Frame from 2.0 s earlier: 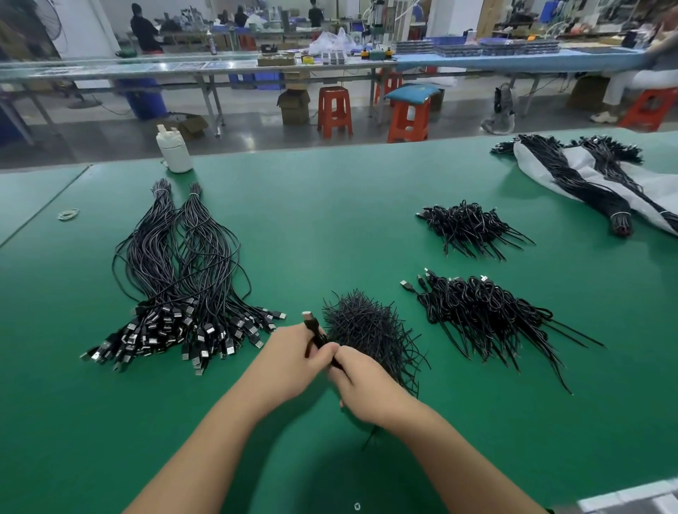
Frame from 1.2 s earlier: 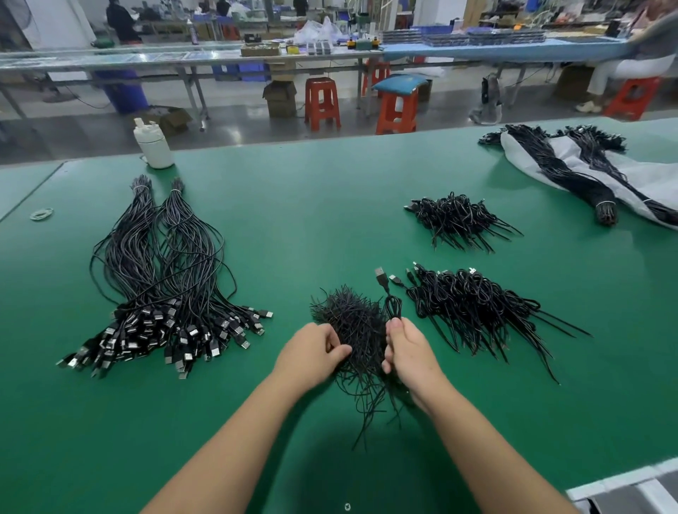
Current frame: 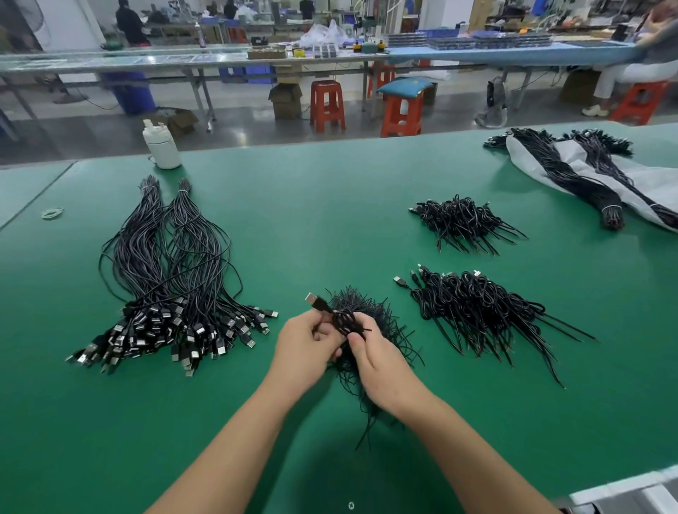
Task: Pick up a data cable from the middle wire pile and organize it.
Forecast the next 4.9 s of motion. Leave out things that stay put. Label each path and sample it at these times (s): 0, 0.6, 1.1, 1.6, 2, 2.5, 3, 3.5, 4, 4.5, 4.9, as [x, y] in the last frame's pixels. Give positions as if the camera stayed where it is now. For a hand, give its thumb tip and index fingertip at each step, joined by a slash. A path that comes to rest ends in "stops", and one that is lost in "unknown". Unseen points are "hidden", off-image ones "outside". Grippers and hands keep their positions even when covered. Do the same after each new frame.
black USB data cable: [343, 322] [353, 314] [352, 329] [349, 343] [338, 353] [338, 362] [342, 368] [343, 371] [333, 349] [332, 327] [331, 336]
black twist tie: [333, 327] [351, 329] [350, 331] [349, 334] hidden hidden hidden hidden [319, 328] [325, 333] [319, 329]
left hand: [338, 333]/[339, 335] [348, 338]/[344, 338] [340, 340]/[353, 339] [342, 334]/[347, 339] [337, 339]/[339, 345] [345, 335]/[338, 352] [334, 353]/[338, 358] [339, 353]/[335, 354] [327, 339]/[326, 336] [323, 338]/[319, 341] [314, 335]/[314, 337]
right hand: [351, 332]/[344, 315] [361, 319]/[351, 337] [350, 333]/[360, 355] [341, 348]/[356, 361] [337, 351]/[344, 355] [340, 351]/[349, 358] [349, 363]/[351, 364] [340, 358]/[348, 360] [342, 337]/[326, 322] [329, 327]/[332, 307] [338, 337]/[319, 322]

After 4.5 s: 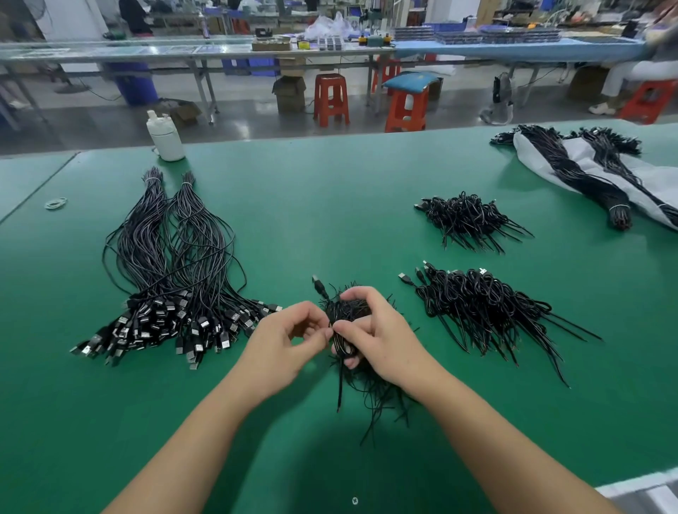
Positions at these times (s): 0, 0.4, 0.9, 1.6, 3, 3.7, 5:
black USB data cable: [339, 323] [337, 332] [347, 342] [335, 325] [352, 321] [364, 345] [448, 260]
black twist tie: [332, 329] [326, 324] [337, 330] [325, 322] [340, 320] [350, 331] hidden
left hand: [330, 333]/[326, 337] [320, 331]/[320, 332] [333, 335]/[333, 338] [318, 319]/[325, 322] [333, 324]/[339, 328] [343, 337]/[344, 335] [275, 347]/[279, 334]
right hand: [336, 323]/[339, 302] [345, 333]/[326, 317] [337, 320]/[328, 314] [338, 325]/[329, 314] [343, 332]/[336, 313] [353, 321]/[345, 320] [443, 260]/[460, 283]

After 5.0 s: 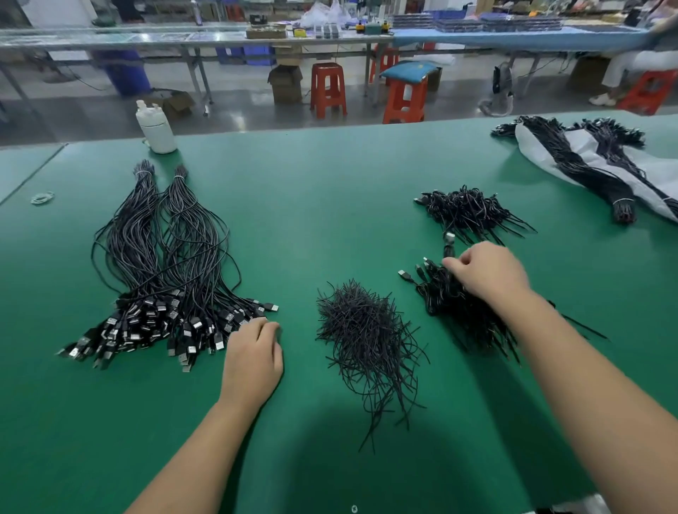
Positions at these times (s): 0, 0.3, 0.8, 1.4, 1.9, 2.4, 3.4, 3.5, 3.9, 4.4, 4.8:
black USB data cable: [450, 258] [451, 277] hidden hidden hidden hidden hidden hidden hidden hidden hidden
black USB data cable: hidden hidden hidden hidden [260, 306] [324, 363] [313, 300] [311, 298] [283, 300] [309, 345] [305, 352]
left hand: [271, 348]/[275, 335] [267, 352]/[271, 343] [271, 354]/[272, 345] [248, 346]/[261, 310] [252, 305]/[256, 301] [329, 370]/[320, 377] [329, 302]/[361, 302] [326, 301]/[358, 301] [259, 244]/[307, 242] [318, 351]/[331, 393] [312, 366]/[313, 387]
right hand: [445, 258]/[463, 282] [454, 273]/[475, 278] [406, 299]/[416, 326] [409, 313]/[418, 340] [411, 313]/[421, 340] [419, 312]/[428, 339] [325, 328]/[320, 349] [322, 327]/[322, 352] [319, 342]/[322, 375] [318, 331]/[325, 364] [314, 349]/[315, 378]

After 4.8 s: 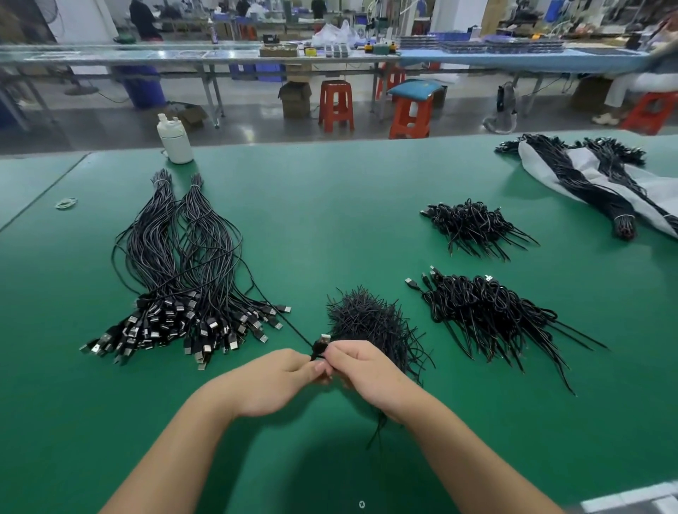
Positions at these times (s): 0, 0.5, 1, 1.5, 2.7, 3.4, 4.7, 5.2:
black USB data cable: [318, 351] [291, 332] [312, 365] [289, 324] [307, 335] [326, 352] [332, 336] [334, 346]
left hand: [324, 364]/[324, 385] [276, 291]/[312, 297] [315, 378]/[311, 408] [271, 279]/[302, 280] [296, 293]/[323, 298] [347, 325]/[367, 354] [348, 338]/[331, 340] [334, 337]/[328, 345]
right hand: [326, 348]/[327, 375] [304, 347]/[310, 381] [315, 341]/[332, 368] [315, 339]/[328, 369] [325, 362]/[320, 383] [316, 378]/[316, 354] [336, 352]/[339, 355] [323, 358]/[315, 339]

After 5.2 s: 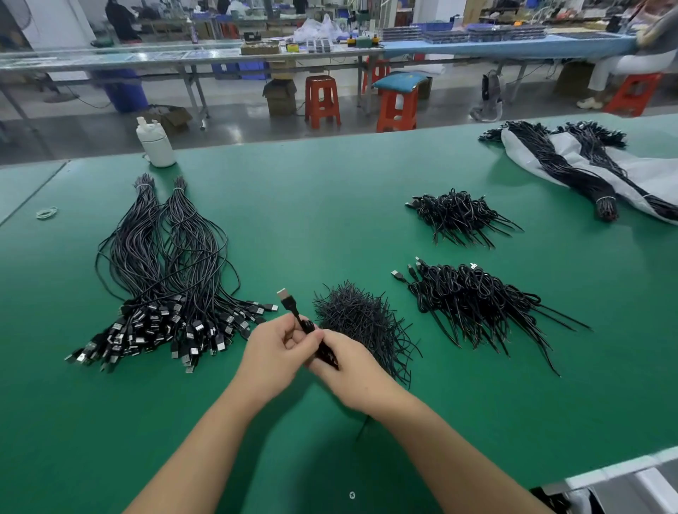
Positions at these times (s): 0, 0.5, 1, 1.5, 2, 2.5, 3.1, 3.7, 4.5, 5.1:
black USB data cable: [318, 341] [311, 328] [388, 306] [405, 306] [387, 317] [352, 323] [354, 322] [350, 321] [338, 351] [333, 357]
black twist tie: hidden hidden hidden hidden [356, 334] [346, 328] [356, 329] [351, 333] [343, 338] [338, 345]
left hand: [318, 333]/[312, 341] [325, 333]/[320, 342] [355, 349]/[357, 346] [373, 353]/[367, 358] [359, 330]/[359, 340] [350, 324]/[355, 338] [350, 332]/[354, 335] [351, 339]/[348, 349] [336, 334]/[343, 335] [337, 340]/[335, 350]
right hand: [307, 354]/[300, 335] [323, 345]/[323, 357] [392, 309]/[389, 330] [408, 313]/[406, 334] [394, 320]/[394, 341] [361, 331]/[360, 352] [364, 322]/[361, 339] [358, 322]/[364, 346] [340, 348]/[354, 362] [337, 362]/[349, 368]

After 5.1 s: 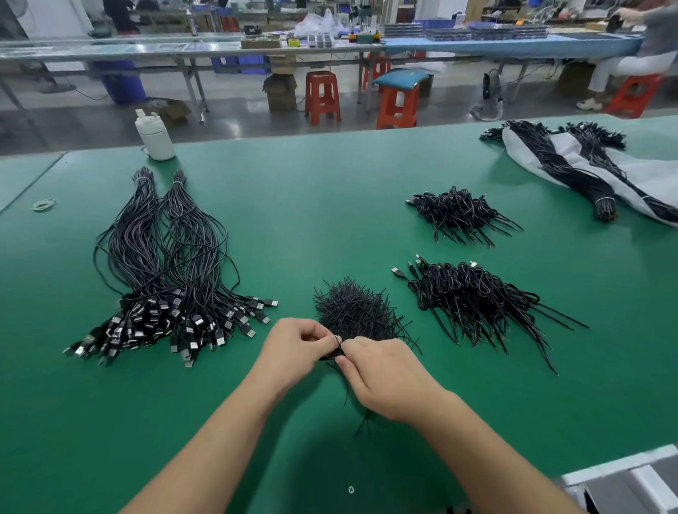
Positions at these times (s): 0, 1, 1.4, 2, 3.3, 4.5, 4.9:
black USB data cable: [334, 353] [331, 364] [332, 330] [336, 316] [342, 339] [343, 325] [349, 332]
black twist tie: [339, 341] [330, 324] [326, 318] [329, 311] [327, 320] [329, 319] [341, 321]
left hand: [338, 336]/[335, 346] [335, 352]/[334, 353] [326, 319]/[323, 315] [324, 313]/[322, 315] [312, 329]/[322, 323] [321, 321]/[324, 327] [333, 325]/[335, 328]
right hand: [338, 357]/[349, 364] [340, 357]/[343, 345] [343, 320]/[334, 307] [337, 302]/[340, 286] [329, 315]/[325, 316] [345, 326]/[326, 312] [344, 316]/[343, 330]

